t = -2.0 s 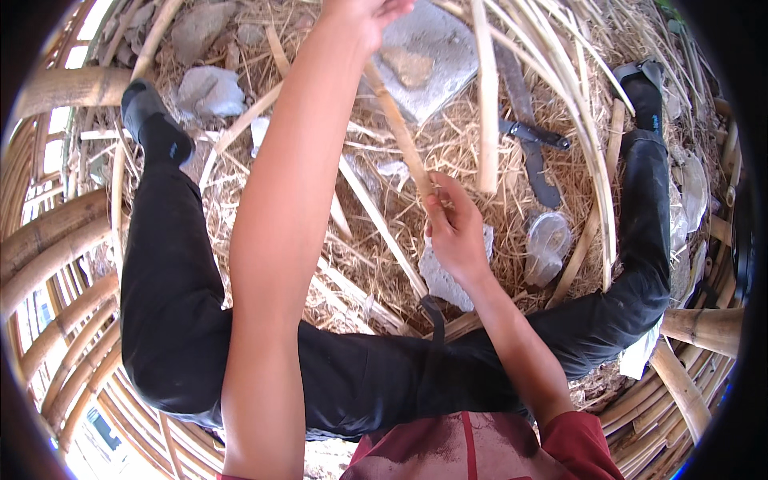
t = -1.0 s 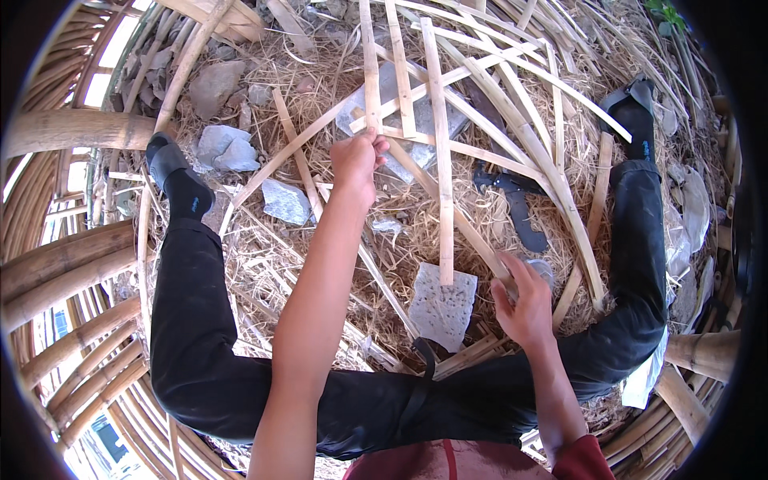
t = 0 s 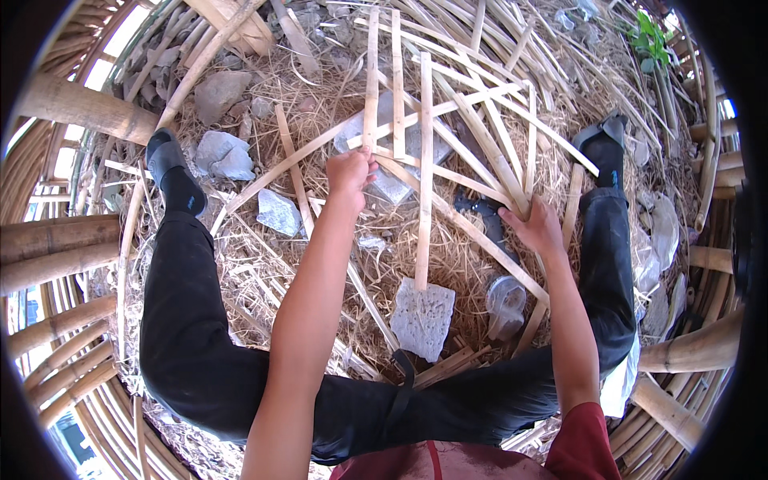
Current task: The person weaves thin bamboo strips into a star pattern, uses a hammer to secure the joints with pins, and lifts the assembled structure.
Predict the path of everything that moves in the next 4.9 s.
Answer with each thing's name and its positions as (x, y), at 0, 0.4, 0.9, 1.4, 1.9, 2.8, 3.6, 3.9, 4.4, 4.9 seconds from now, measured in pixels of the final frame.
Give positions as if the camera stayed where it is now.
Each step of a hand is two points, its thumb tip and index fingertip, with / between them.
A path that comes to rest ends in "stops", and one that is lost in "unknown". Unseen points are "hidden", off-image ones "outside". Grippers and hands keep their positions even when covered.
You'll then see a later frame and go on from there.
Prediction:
woven bamboo star frame: (454, 106) (460, 105) (464, 104) (475, 87) (464, 91) (463, 93) (459, 97) (443, 95) (442, 94) (459, 92)
left hand: (368, 149)/(372, 152) (370, 147)/(371, 150) (370, 145)/(372, 148) (380, 132)/(377, 135) (375, 143)/(374, 147) (382, 143)/(363, 134) (383, 143)/(365, 151) (393, 142)/(386, 145) (392, 141)/(386, 142) (394, 140)/(392, 146)
right hand: (506, 213)/(530, 207) (547, 220)/(549, 211) (530, 240)/(543, 240) (550, 219)/(561, 221) (541, 219)/(552, 221) (550, 225)/(570, 210) (455, 179)/(456, 170) (413, 144)/(411, 134) stops

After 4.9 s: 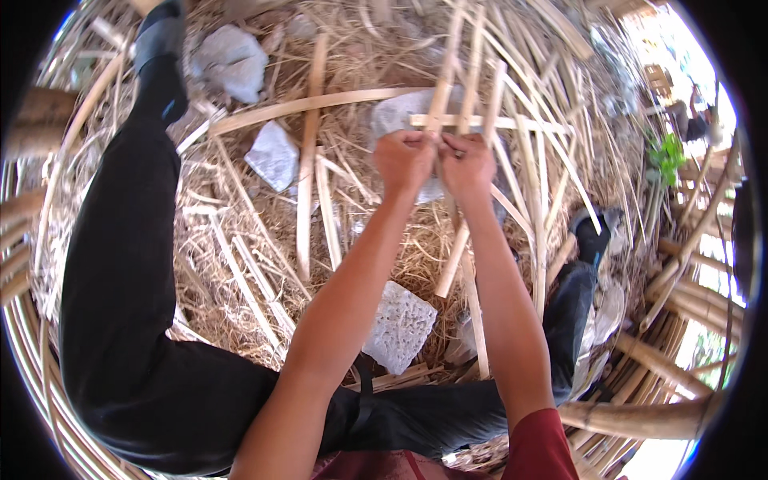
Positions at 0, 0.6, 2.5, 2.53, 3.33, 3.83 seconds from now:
left hand: (429, 134)/(420, 138) (397, 127)/(390, 140) (405, 126)/(394, 132) (400, 124)/(389, 130) stops
right hand: (439, 146)/(441, 138) (411, 143)/(416, 143) (499, 302)/(501, 300) (493, 305)/(495, 305) (472, 328)/(470, 327) (474, 325)/(468, 317)

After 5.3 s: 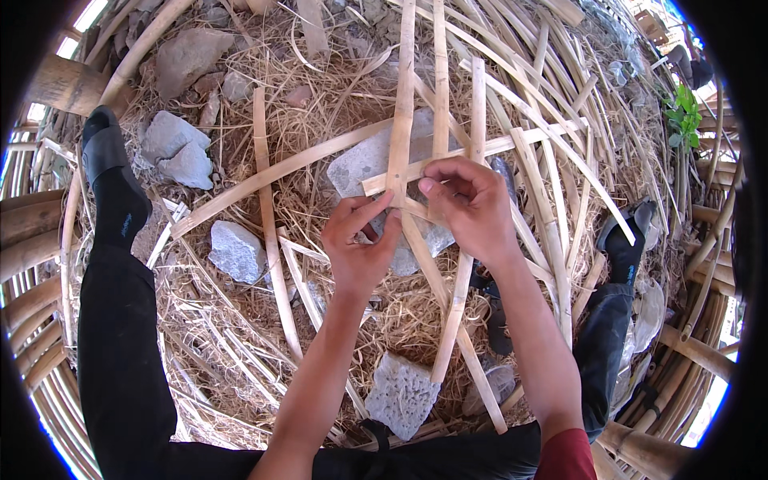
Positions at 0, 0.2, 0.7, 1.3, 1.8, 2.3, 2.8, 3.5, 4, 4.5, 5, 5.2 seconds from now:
woven bamboo star frame: (504, 142) (503, 141) (498, 145) (482, 159) (481, 161) (471, 255) (438, 207) (415, 165) (457, 151) (496, 162) (501, 128) (517, 116)
left hand: (395, 214)/(391, 190) (395, 215)/(389, 189) (398, 216)/(390, 191) (397, 212)/(392, 187) (373, 215)/(391, 189) (368, 206)/(387, 175) (388, 212)/(388, 194) (403, 217)/(401, 192) (406, 187)/(408, 203) (402, 190)/(398, 198) (462, 123)/(451, 122) (447, 83)/(453, 66)
right hand: (426, 187)/(428, 172) (418, 185)/(415, 167) (416, 192)/(409, 180) (412, 185)/(408, 175) (411, 185)/(412, 177) (404, 182)/(405, 181) (423, 164)/(423, 151) (434, 161)/(433, 146) (429, 161)/(426, 147) (445, 216)/(456, 199) (466, 133)/(467, 116) (508, 100)/(519, 68)

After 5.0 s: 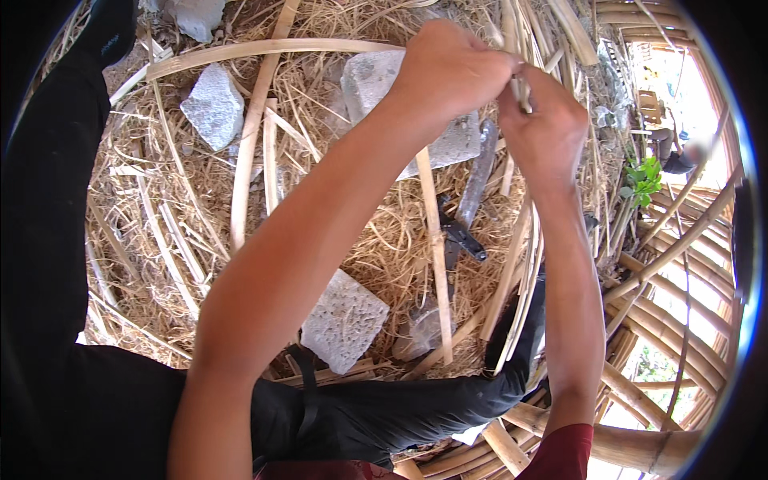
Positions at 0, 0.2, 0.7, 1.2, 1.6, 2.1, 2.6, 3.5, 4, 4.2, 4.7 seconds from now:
woven bamboo star frame: (534, 84) (552, 81) (573, 83) (564, 89) (535, 104) (515, 110) (520, 115) (592, 106) (655, 87) (697, 98) hidden
left hand: (512, 65)/(490, 65) (527, 33)/(528, 28) (570, 58)/(579, 14) (547, 48)/(543, 56) (446, 52)/(451, 61) (385, 56)/(377, 73) (395, 54)/(378, 68) (418, 5)/(416, 11) outside unknown
right hand: (506, 75)/(513, 64) (548, 70)/(562, 56) (579, 73)/(594, 68) (549, 79)/(563, 65) (509, 157)/(517, 155) (476, 304)/(473, 305) (468, 295)/(482, 296) (478, 295)/(489, 299) (488, 308)/(499, 311) (496, 290)/(507, 296) (472, 270)/(487, 284)

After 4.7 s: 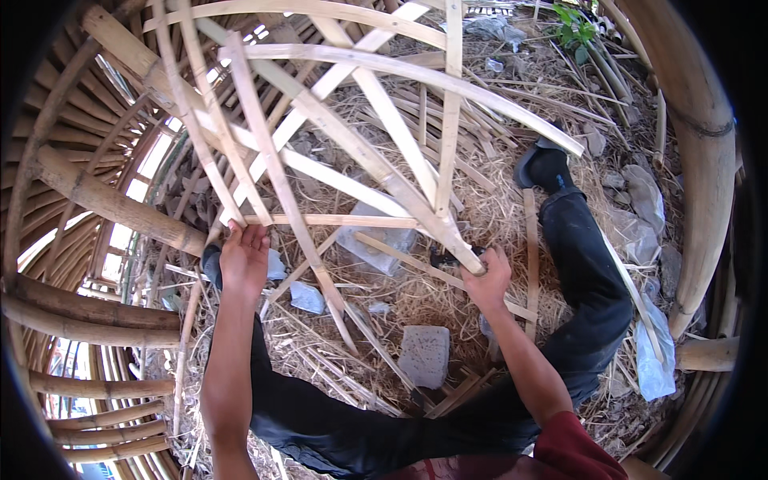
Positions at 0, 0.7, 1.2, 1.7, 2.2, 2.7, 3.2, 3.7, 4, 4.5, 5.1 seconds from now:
woven bamboo star frame: (318, 108) (393, 67) (401, 69) (394, 71) (384, 76) (408, 84) (362, 103) (396, 170) (404, 163) (422, 183) (413, 188)
left hand: (232, 220)/(244, 218) (258, 176)/(275, 170) (265, 169)/(283, 166) (267, 171)/(286, 170) (264, 176)/(284, 173) (283, 167)/(307, 165) (286, 183)/(298, 184) (347, 225)/(356, 228) (356, 226)/(363, 228) (379, 235)/(379, 240) (378, 238)/(379, 246)
right hand: (463, 267)/(480, 264) (481, 246)/(494, 253) (477, 247)/(492, 253) (479, 246)/(492, 240) (479, 249)/(489, 239) (484, 244)/(495, 250) (479, 220)/(496, 227) (506, 245)/(523, 245) (515, 242)/(534, 243) (526, 265)/(540, 262) (418, 221)/(415, 214)

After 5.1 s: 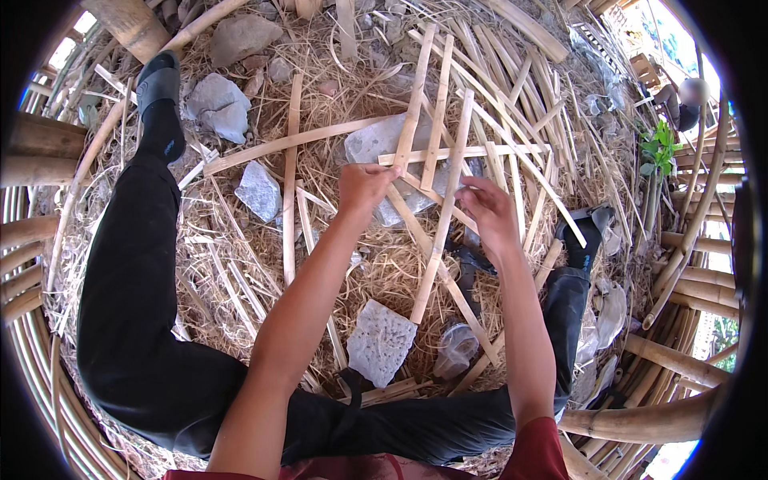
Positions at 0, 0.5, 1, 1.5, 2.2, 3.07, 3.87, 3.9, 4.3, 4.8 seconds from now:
left hand: (398, 171)/(390, 178) (399, 173)/(389, 178) (395, 173)/(391, 177) (404, 161)/(401, 163) (394, 167)/(372, 158) (389, 168)/(363, 158) (387, 164)/(370, 161) (388, 164)/(372, 161) (393, 162)/(378, 161) (394, 163)/(382, 144)
right hand: (467, 193)/(464, 180) (413, 163)/(413, 158) (422, 163)/(432, 162) (465, 169)/(471, 169) (480, 229)/(477, 231) (460, 250)/(464, 252) (462, 244)/(468, 243) (463, 244)/(469, 243) (463, 243)/(468, 242) (480, 218)/(480, 215)

